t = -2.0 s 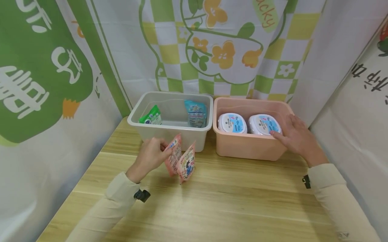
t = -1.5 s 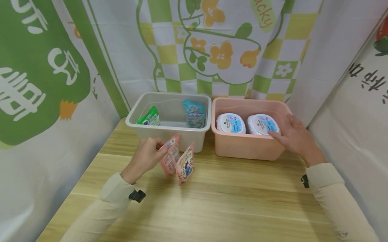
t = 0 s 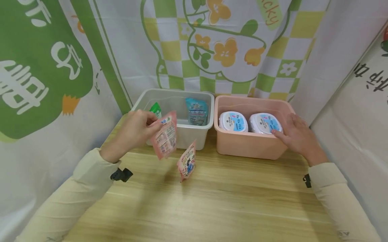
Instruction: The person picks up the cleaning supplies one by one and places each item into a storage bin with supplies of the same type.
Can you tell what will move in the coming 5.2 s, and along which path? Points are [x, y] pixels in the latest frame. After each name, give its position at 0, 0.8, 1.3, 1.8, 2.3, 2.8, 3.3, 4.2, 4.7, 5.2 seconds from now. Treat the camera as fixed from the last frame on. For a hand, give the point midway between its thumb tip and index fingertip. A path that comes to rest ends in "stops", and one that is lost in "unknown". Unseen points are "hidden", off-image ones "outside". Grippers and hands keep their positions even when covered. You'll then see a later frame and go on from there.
pink detergent pouch: [165, 136] [166, 117] [168, 104] [174, 95] [175, 92] [174, 99] [175, 105] [176, 110] [176, 112] [177, 113]
left hand: [156, 126] [158, 105] [159, 92] [165, 82] [165, 80] [167, 86] [168, 94] [168, 101] [166, 104] [164, 104]

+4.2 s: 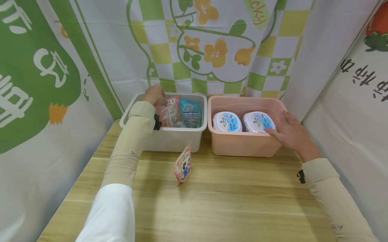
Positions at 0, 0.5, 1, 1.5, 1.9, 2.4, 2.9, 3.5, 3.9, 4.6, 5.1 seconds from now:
left hand: [160, 104] [158, 107] [156, 108] [155, 105] [160, 102] [159, 115] [166, 137] [172, 156] [175, 162] [173, 163] [171, 160]

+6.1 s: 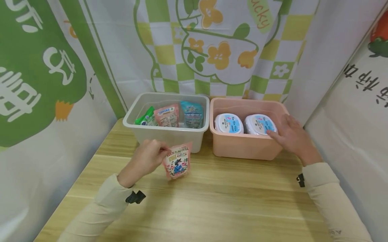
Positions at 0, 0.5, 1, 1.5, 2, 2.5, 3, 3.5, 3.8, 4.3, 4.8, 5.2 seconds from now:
pink detergent pouch with cartoon figure: [178, 162] [173, 158] [171, 147] [165, 135] [164, 119] [171, 110] [176, 103] [175, 96] [176, 97] [178, 102] [179, 107] [180, 111]
left hand: [165, 152] [161, 148] [158, 137] [151, 124] [149, 106] [156, 97] [162, 89] [162, 83] [163, 84] [166, 91] [167, 96] [169, 102]

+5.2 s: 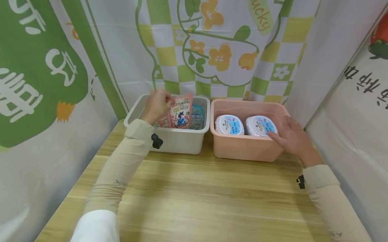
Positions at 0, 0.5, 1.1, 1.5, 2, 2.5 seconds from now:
pink detergent pouch with cartoon figure: [181, 112] [181, 117] [184, 119] stops
left hand: [170, 103] [171, 109] [173, 115] [174, 116] [176, 118] [173, 120]

